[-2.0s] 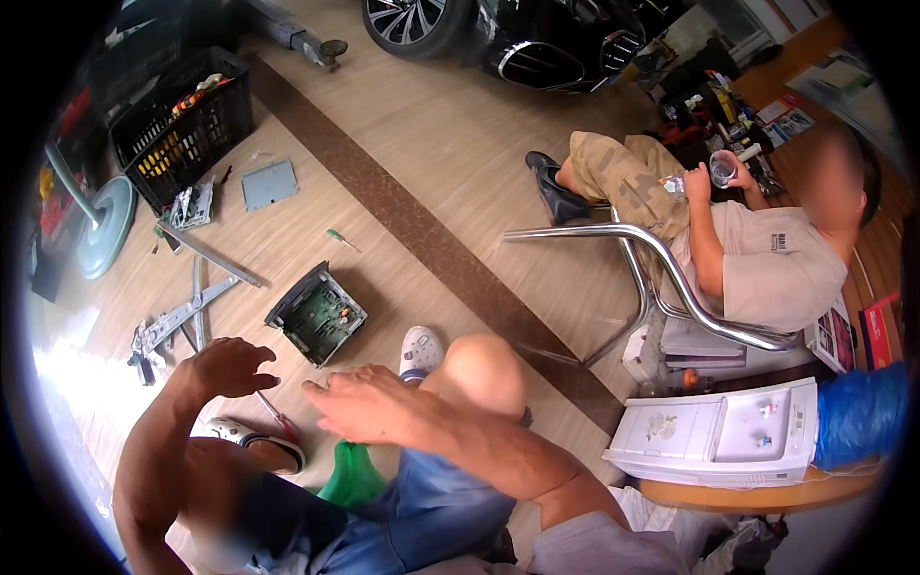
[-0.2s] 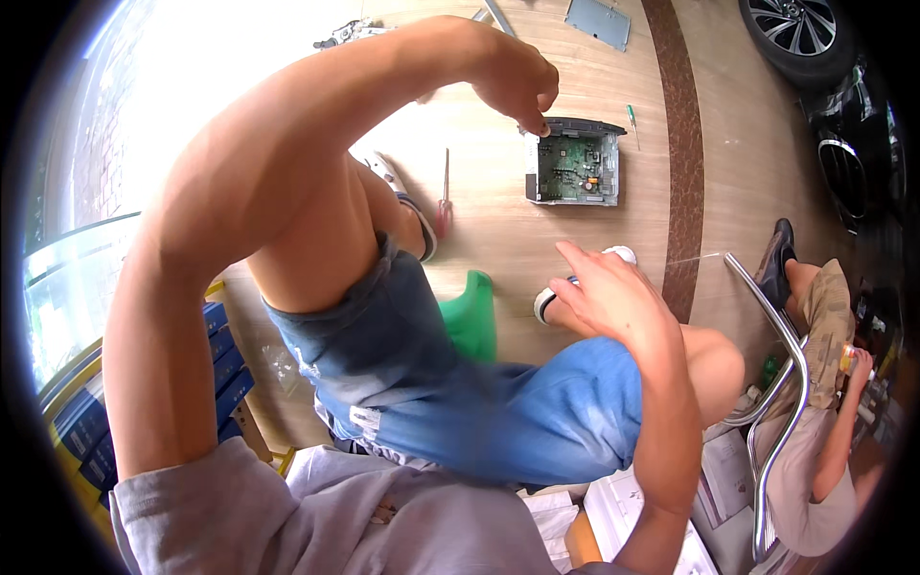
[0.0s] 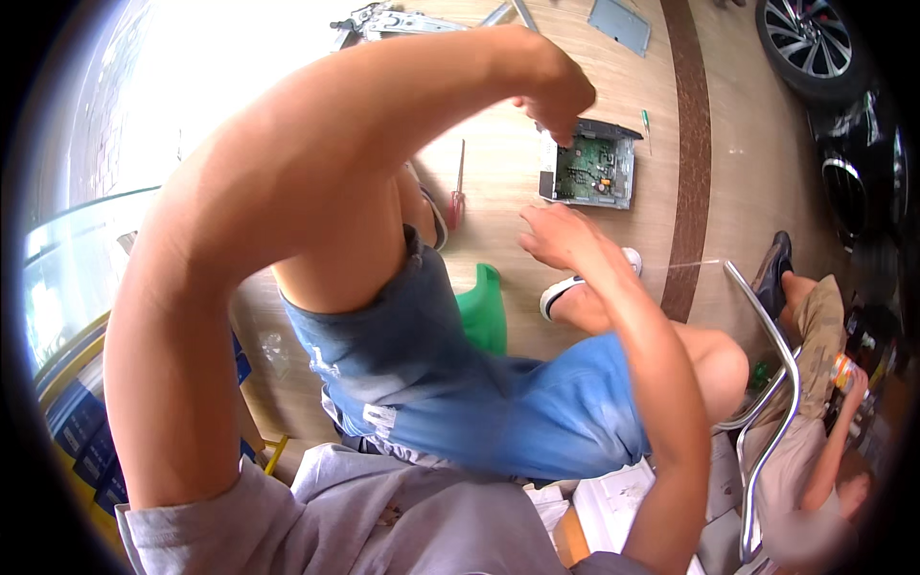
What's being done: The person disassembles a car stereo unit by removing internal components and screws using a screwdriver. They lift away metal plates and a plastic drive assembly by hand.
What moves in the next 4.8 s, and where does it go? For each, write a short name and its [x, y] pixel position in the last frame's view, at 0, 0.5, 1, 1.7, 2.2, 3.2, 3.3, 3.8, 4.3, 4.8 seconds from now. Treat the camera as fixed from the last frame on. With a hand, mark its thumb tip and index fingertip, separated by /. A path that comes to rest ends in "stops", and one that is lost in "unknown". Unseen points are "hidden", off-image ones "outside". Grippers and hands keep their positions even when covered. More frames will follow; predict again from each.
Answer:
red-handled screwdriver: [459, 188] [464, 193] [472, 190] [638, 194] [605, 198] [596, 203] [588, 199] [580, 196] [627, 154] [673, 219]
left hand: [570, 136]/[547, 111] [566, 128]/[535, 105] [557, 78]/[539, 71] [568, 124]/[552, 97] [548, 124]/[535, 102] [538, 97]/[528, 71] [546, 97]/[536, 70] [539, 115]/[532, 83] [586, 127]/[583, 98] [565, 141]/[563, 124]
right hand: [531, 236]/[532, 213] [458, 199]/[480, 199] [472, 211]/[480, 213] [627, 191]/[626, 208] [590, 188]/[585, 204] [577, 195]/[574, 198] [572, 193]/[568, 197] [553, 180]/[544, 196] [619, 158]/[626, 167] [670, 224]/[671, 219]

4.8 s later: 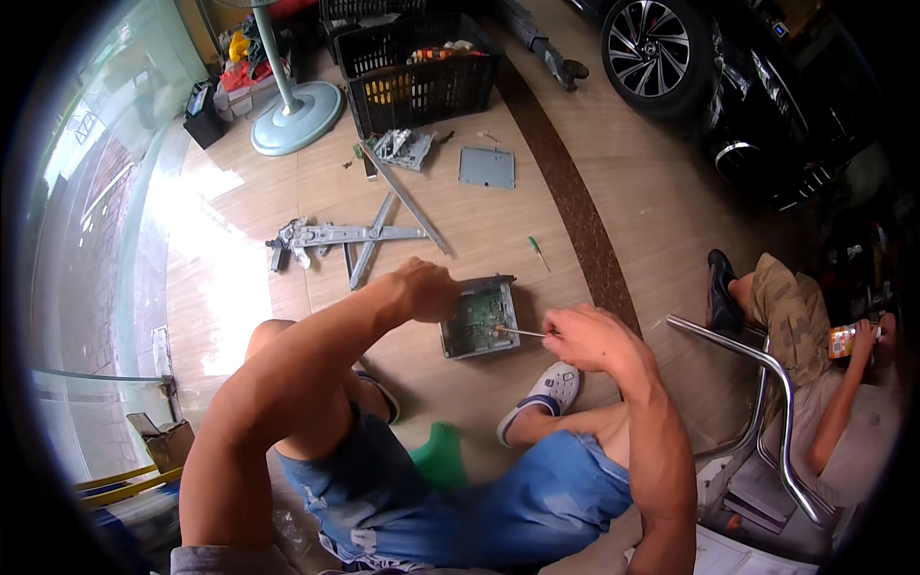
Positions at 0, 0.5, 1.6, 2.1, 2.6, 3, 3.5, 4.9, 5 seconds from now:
red-handled screwdriver: [543, 336] [519, 332] [513, 325] [513, 326] [520, 308] [517, 296] [522, 287] [542, 269] [563, 272]
left hand: [449, 312]/[447, 297] [466, 334]/[463, 322] unknown
right hand: [552, 339]/[556, 332] [528, 341]/[531, 327] [529, 340]/[530, 318] [532, 338]/[528, 309] [541, 312]/[537, 280] [539, 296]/[539, 257] [546, 291]/[545, 254] [599, 237]/[598, 230] [598, 241]/[598, 234]

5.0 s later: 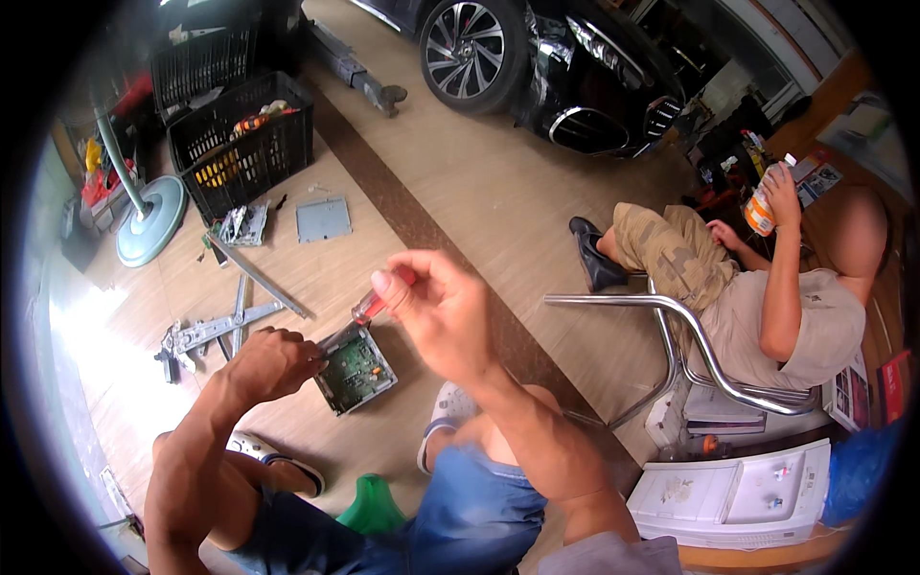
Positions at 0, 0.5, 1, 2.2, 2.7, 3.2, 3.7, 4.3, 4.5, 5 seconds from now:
red-handled screwdriver: [364, 310] [326, 293] [367, 275] [327, 285] [261, 304] [266, 300] [256, 314] [289, 314] [289, 318] [296, 321]
left hand: [304, 370]/[294, 367] [285, 349]/[273, 348] [302, 278]/[308, 292] [268, 269]/[272, 242] [252, 273]/[276, 282] [279, 292]/[300, 329] [289, 305]/[300, 348] [308, 307]/[329, 341] [309, 304]/[327, 344] [320, 312]/[332, 346]
right hand: [361, 277]/[368, 266] [372, 249]/[370, 238] [426, 271]/[417, 252] [351, 302]/[353, 285] [280, 332]/[279, 330] [282, 336]/[294, 345] [283, 358]/[295, 347] [300, 366]/[309, 352] [299, 368]/[308, 353] [301, 372]/[315, 361]

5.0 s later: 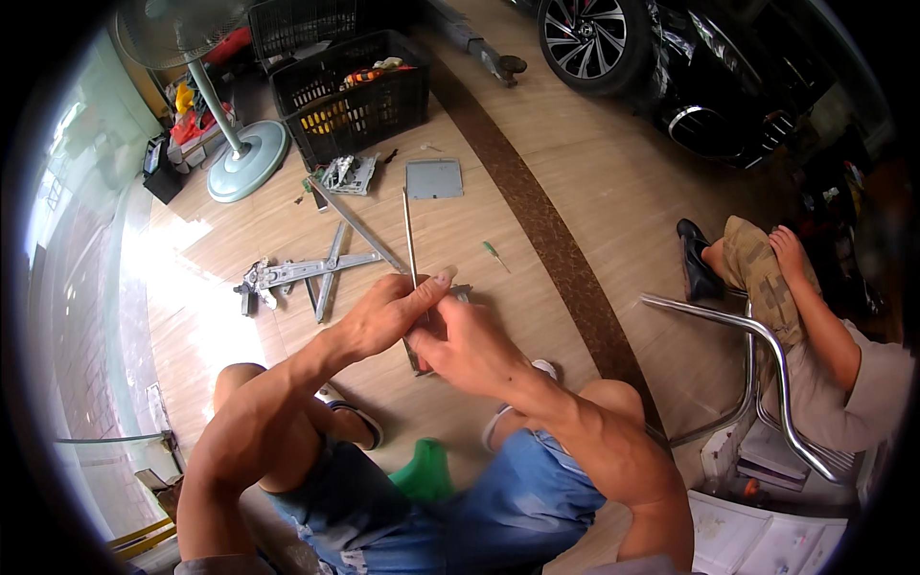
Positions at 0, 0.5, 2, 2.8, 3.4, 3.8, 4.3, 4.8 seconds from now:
left hand: [443, 274]/[445, 310] [453, 273]/[447, 324] [457, 274]/[453, 328] unknown

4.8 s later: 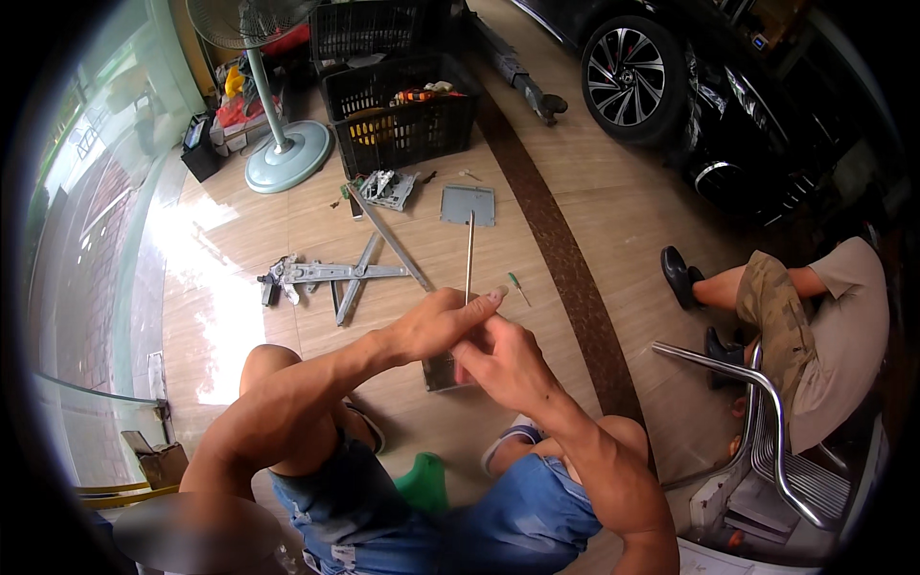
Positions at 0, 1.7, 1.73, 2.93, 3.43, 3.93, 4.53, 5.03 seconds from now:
red-handled screwdriver: [467, 298] [469, 300] [469, 299] [431, 292] [435, 296] [447, 289] [464, 287] [460, 287]
left hand: [498, 291]/[484, 348] [469, 260]/[479, 278] [469, 260]/[479, 279] [449, 254]/[456, 277] [455, 260]/[461, 282] [447, 258]/[456, 279] [452, 256]/[459, 276] [447, 262]/[457, 278]
right hand: [456, 339]/[463, 337] [471, 342]/[489, 337] [472, 341]/[489, 335] [452, 321]/[470, 312] [451, 319]/[466, 313] [462, 315]/[481, 311] [468, 312]/[487, 303] [469, 312]/[488, 315]

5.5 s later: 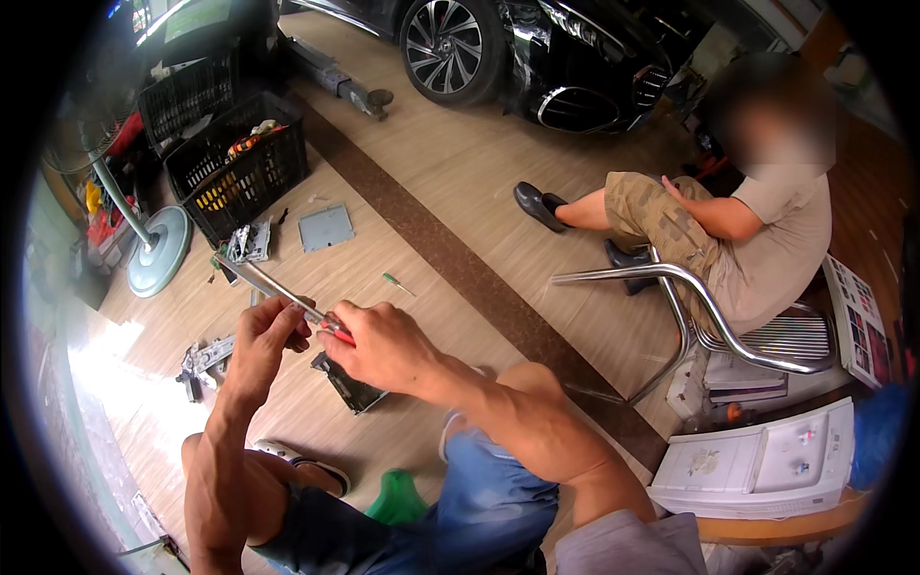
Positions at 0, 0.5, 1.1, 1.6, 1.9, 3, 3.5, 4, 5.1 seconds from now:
red-handled screwdriver: [306, 309] [558, 219] [309, 354] [283, 385] [294, 367] [285, 373] [304, 379] [307, 388] [286, 358]
left hand: [298, 303]/[313, 311] [329, 347]/[323, 335] [322, 388]/[313, 372] [313, 387]/[308, 375] [311, 384]/[309, 373] [308, 390]/[308, 375] [318, 382]/[316, 366] [322, 381]/[318, 366] [322, 375]/[315, 362]
right hand: [326, 334]/[346, 330] [576, 201]/[559, 210] [310, 364]/[318, 347] [302, 394]/[308, 376] [287, 383]/[292, 355] [299, 391]/[307, 372] [310, 398]/[311, 374] [328, 399]/[325, 376] [311, 386]/[313, 361]

